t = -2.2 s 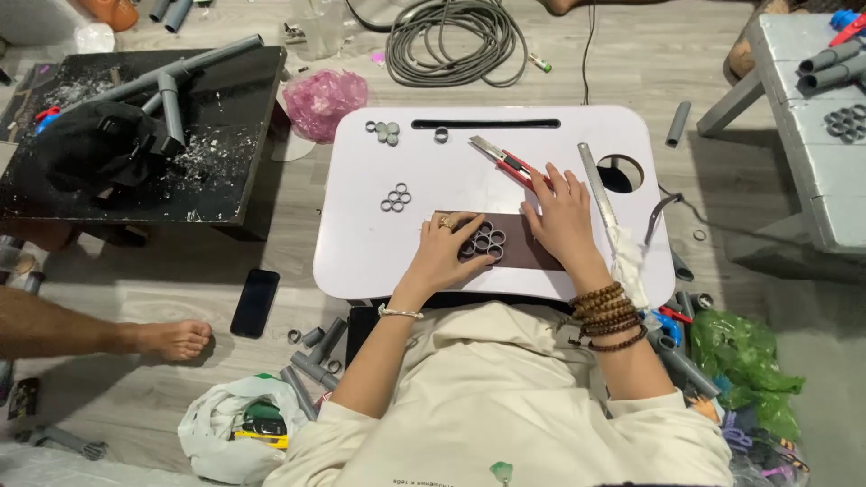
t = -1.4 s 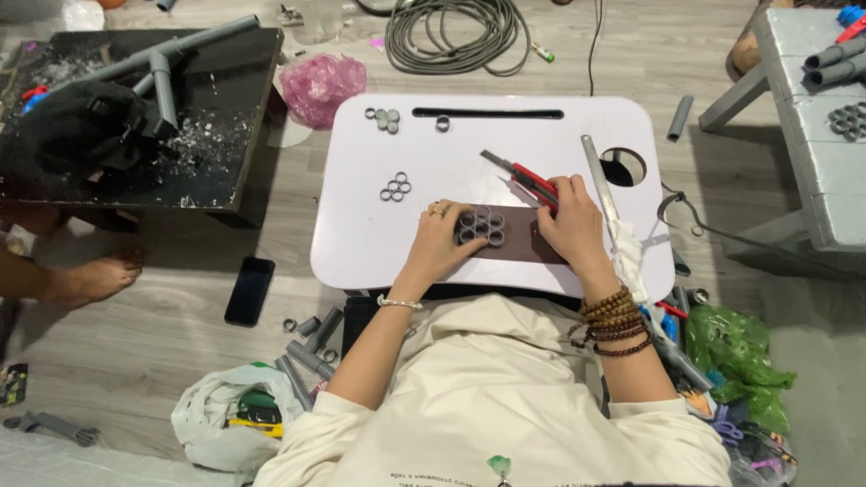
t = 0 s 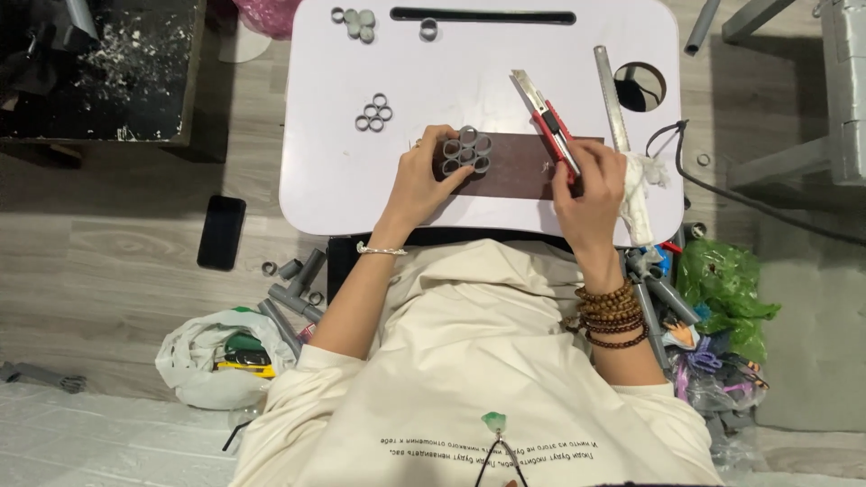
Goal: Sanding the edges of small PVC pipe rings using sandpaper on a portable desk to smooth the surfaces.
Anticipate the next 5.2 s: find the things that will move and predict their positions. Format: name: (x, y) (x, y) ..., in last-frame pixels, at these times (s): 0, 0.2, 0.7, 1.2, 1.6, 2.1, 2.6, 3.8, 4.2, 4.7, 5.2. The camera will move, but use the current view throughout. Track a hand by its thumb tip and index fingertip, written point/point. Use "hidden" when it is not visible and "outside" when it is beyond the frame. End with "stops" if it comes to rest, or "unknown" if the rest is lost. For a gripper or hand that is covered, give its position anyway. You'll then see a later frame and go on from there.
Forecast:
flower-shaped cluster of gray PVC rings: (467, 152) (491, 164) (504, 170) (504, 161) (494, 165) (510, 171) (491, 161) (513, 171) (514, 172) (509, 172) (502, 173)
left hand: (473, 169)/(455, 136) (497, 185)/(489, 146) (466, 180)/(462, 140) (458, 176)/(461, 140) stops
right hand: (559, 162)/(564, 142) (498, 178)/(519, 126) (491, 203)/(496, 164) (495, 176)/(493, 154) (485, 186)/(482, 162) (508, 191)/(497, 165) (485, 182)/(477, 157) (505, 190)/(510, 162) (509, 194)/(516, 166) (500, 192)/(513, 169) (527, 146)/(523, 141)

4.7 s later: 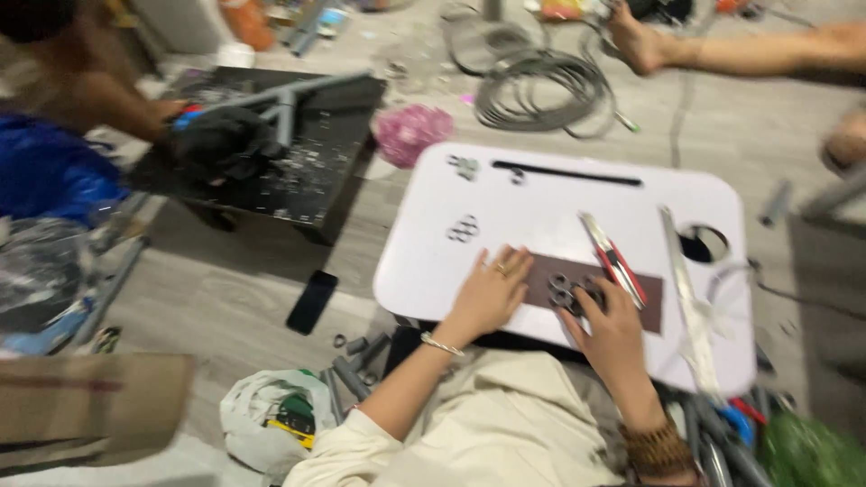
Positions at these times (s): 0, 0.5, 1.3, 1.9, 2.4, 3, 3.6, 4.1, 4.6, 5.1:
flower-shaped cluster of gray PVC rings: (572, 292) (565, 292) (564, 281) (554, 275) (560, 281) (555, 273) (545, 263) (559, 275) (556, 275) (568, 277)
right hand: (562, 308)/(576, 290) (591, 272)/(588, 268) (565, 305)/(554, 281) (559, 300)/(545, 275) (564, 303)/(551, 278) (559, 298)/(546, 274) (513, 251)/(504, 200) (541, 302)/(551, 268) (538, 300)/(548, 268) (553, 302)/(558, 270)

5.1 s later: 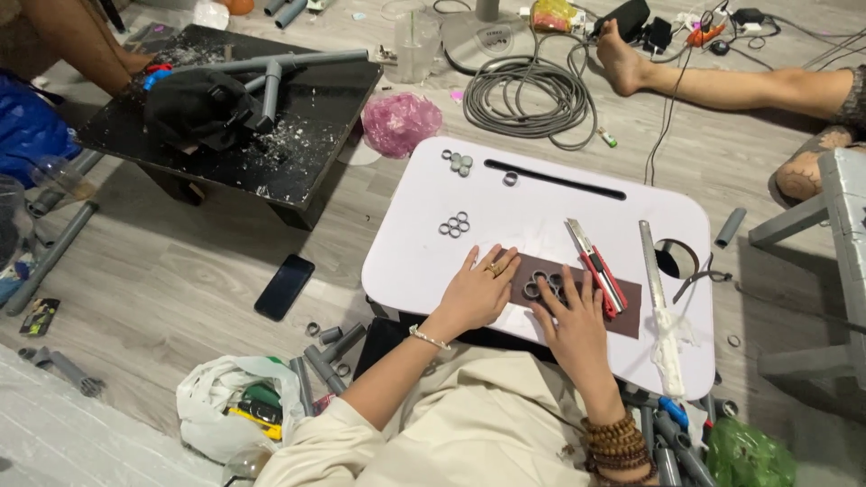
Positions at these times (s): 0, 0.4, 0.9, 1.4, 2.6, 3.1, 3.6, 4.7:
right hand: (531, 308)/(538, 279) (530, 304)/(540, 276) (526, 308)/(533, 274) (541, 305)/(547, 282) (529, 305)/(529, 280) (525, 296)/(521, 273) (533, 302)/(527, 279) (532, 292)/(531, 265)

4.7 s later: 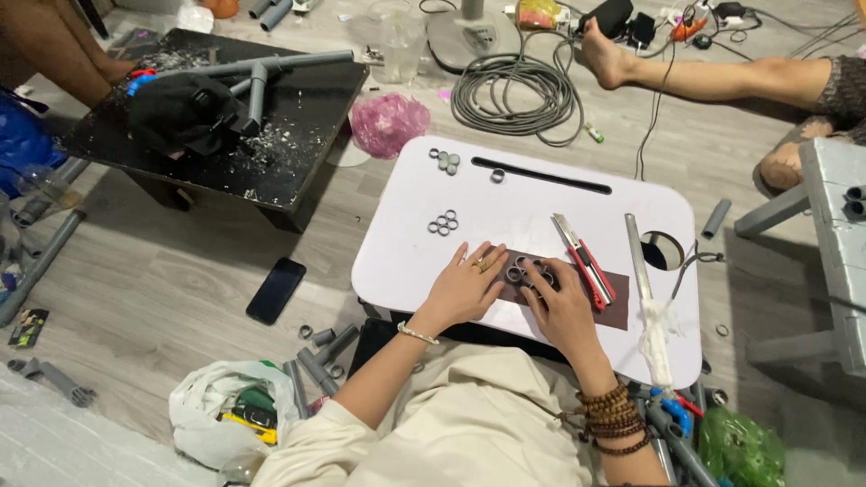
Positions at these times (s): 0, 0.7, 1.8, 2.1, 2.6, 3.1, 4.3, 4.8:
right hand: (524, 289)/(523, 261) (521, 297)/(516, 271) (521, 297)/(512, 271) stops

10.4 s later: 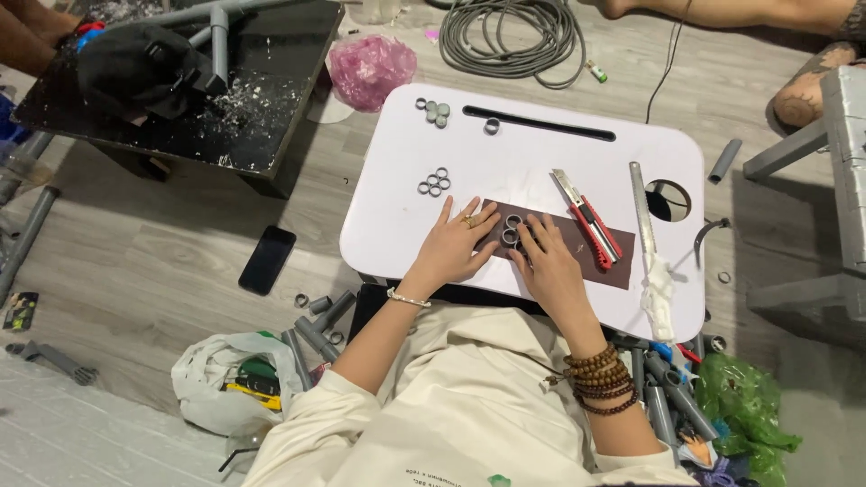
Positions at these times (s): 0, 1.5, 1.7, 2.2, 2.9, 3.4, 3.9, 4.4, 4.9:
right hand: (511, 253)/(520, 225) (521, 238)/(519, 220) (538, 214)/(532, 206) (522, 241)/(517, 215) (525, 241)/(524, 219) (531, 239)/(520, 219) stops

